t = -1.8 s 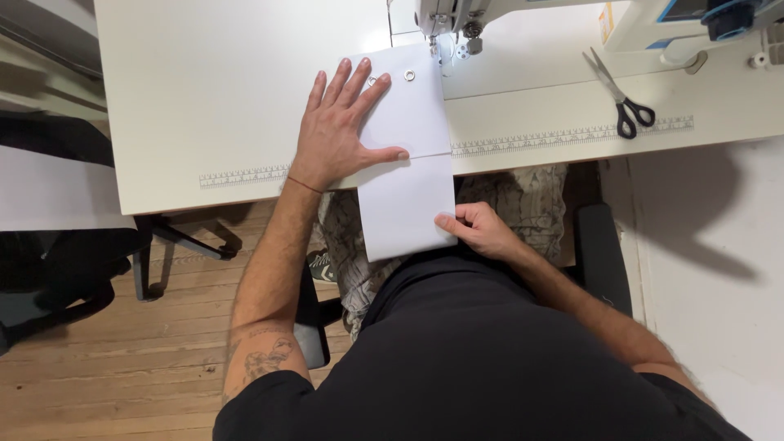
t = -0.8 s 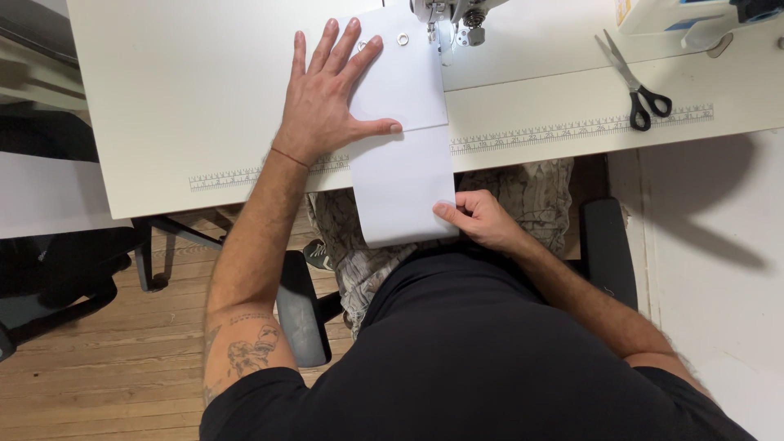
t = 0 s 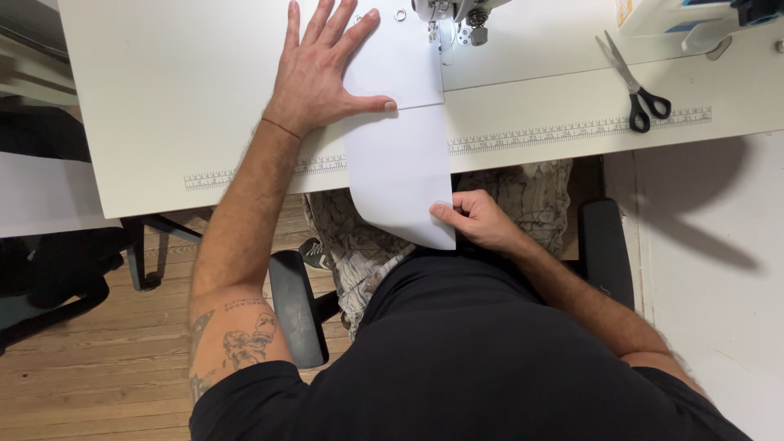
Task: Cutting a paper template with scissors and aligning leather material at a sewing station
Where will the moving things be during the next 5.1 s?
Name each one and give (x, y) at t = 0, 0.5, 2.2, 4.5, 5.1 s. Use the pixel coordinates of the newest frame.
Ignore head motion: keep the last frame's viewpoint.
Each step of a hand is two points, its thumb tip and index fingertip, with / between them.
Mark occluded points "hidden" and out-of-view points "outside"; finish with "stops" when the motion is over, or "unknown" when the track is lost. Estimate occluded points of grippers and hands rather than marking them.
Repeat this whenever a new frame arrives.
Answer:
white fabric piece with two eyelets: (394, 110) (394, 96) (392, 57) (397, 41) (397, 41)
right hand: (434, 207)/(442, 226) (437, 206)/(445, 225) (432, 183)/(430, 214) unknown

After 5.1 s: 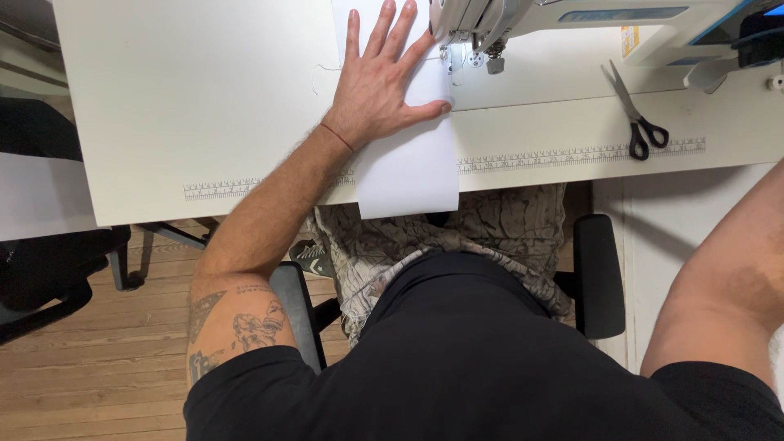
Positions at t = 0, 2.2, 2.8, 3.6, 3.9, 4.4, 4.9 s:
white fabric piece with two eyelets: (394, 61) (384, 62) (382, 66) (384, 65) (385, 65) (383, 73) (384, 73)
gray sewing machine reverse lever: (707, 75) (707, 75) (662, 89) (664, 87) (668, 86) (666, 87) (689, 84)
left hand: (451, 107)/(435, 29) (440, 110)/(427, 28) (438, 112)/(419, 24) (437, 117)/(420, 28) (437, 121)/(422, 31) (437, 126)/(424, 35) (438, 127)/(417, 31)

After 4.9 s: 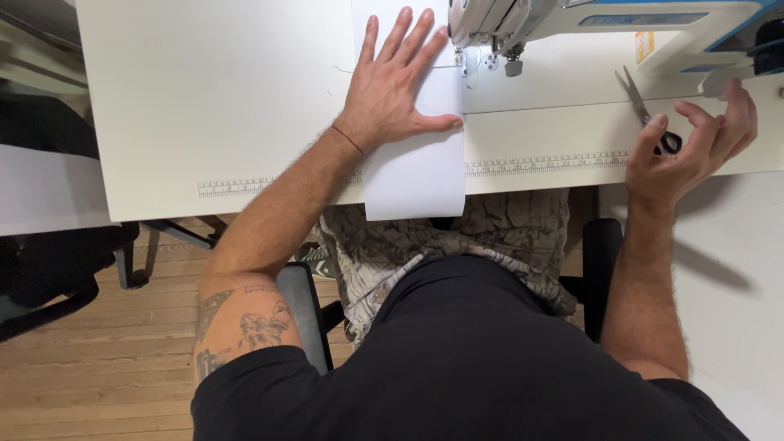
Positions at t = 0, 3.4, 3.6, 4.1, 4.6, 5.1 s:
white fabric piece with two eyelets: (408, 67) (388, 81) (392, 81) (323, 117) (299, 134) (306, 126)
black-handled scissors: (644, 115) (644, 115) (623, 114) (643, 125) (666, 123) (519, 171)
left hand: (461, 122)/(441, 26) (378, 116)/(342, 59) (395, 136)/(378, 68) (327, 171)/(310, 103) (295, 170)/(265, 118) (298, 129)/(253, 118)
right hand: (667, 113)/(676, 109) (652, 118)/(649, 124) (642, 110)/(637, 117) (651, 136)/(662, 131) (669, 155)/(683, 156) (508, 208)/(501, 213)

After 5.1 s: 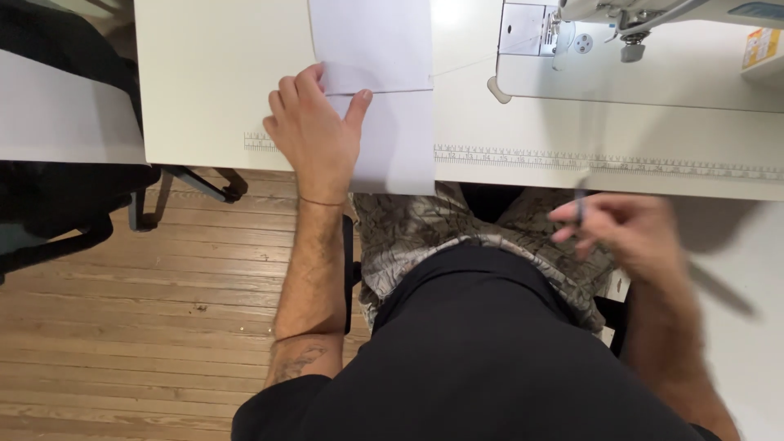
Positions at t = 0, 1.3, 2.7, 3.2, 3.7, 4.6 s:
white fabric piece with two eyelets: (376, 92) (394, 125) (468, 192) (451, 193) (452, 189) (441, 177)
black-handled scissors: (586, 172) (454, 161) (510, 136) (521, 129) (465, 192) (527, 122)
left hand: (368, 95)/(322, 75) (374, 119)/(347, 107) (453, 181)/(467, 126) (427, 137)/(425, 140) (434, 144)/(427, 141) (354, 52)/(337, 39)
right hand: (577, 210)/(566, 214) (456, 195)/(447, 211) (491, 180)/(486, 171) (512, 180)/(502, 187) (499, 213)/(468, 242) (505, 162)/(494, 156)

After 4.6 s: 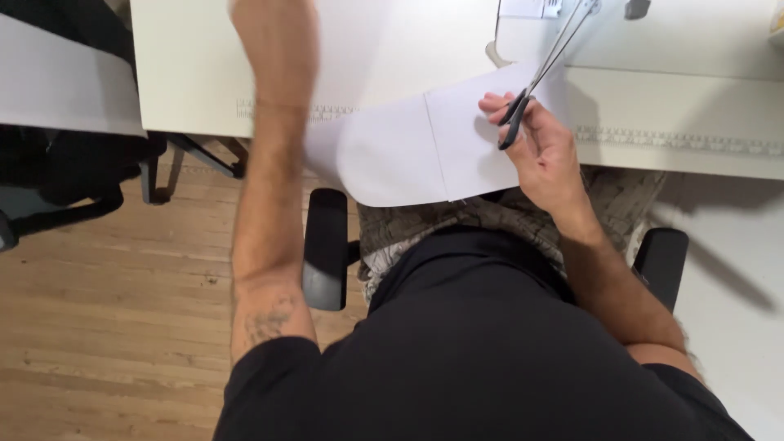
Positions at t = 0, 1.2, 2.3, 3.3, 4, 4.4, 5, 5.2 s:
white fabric piece with two eyelets: (437, 146) (425, 156) (456, 45) (516, 6) outside outside stops
black-handled scissors: (532, 88) (755, 147) (727, 123) stops
left hand: (354, 13)/outside (496, 201)/(482, 218) (526, 70)/(511, 28) unknown
right hand: (504, 130)/(494, 125) (708, 162)/(687, 148) (510, 122)/(529, 89) (519, 84)/(552, 36) (518, 86)/(552, 36) (521, 89)/(554, 40) stops

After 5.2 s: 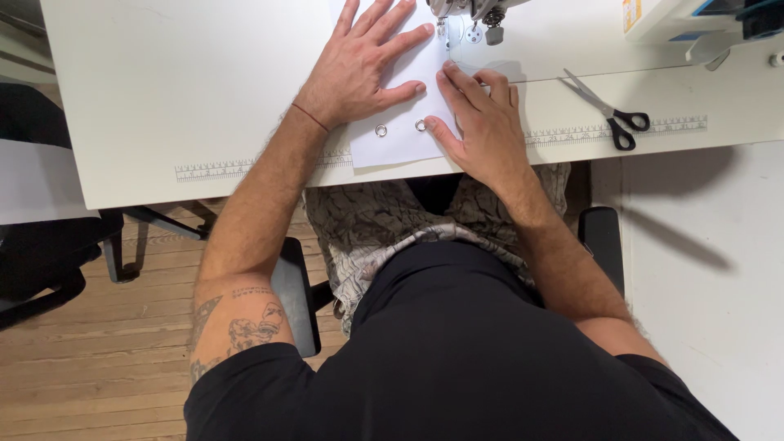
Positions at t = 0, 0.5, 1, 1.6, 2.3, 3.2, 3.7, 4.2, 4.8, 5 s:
gray sewing machine reverse lever: (709, 47) (709, 47) (709, 47) (687, 56) (686, 57) (708, 49) (686, 59) (708, 48) stops
left hand: (423, 87)/(430, 29) (424, 87)/(432, 27) (446, 73)/(432, 25) (448, 91)/(433, 23) (449, 95)/(436, 28) (448, 95)/(434, 27) (448, 93)/(434, 25) (447, 96)/(436, 28) (446, 89)/(433, 18) (445, 87)/(431, 17)
right hand: (427, 121)/(442, 74) (427, 119)/(442, 74) (431, 121)/(437, 72) (654, 87)/(684, 53) (653, 84)/(687, 56) (648, 90)/(714, 48) (663, 87)/(685, 61) (649, 89)/(715, 54) (652, 89)/(712, 54) (656, 89)/(713, 54)

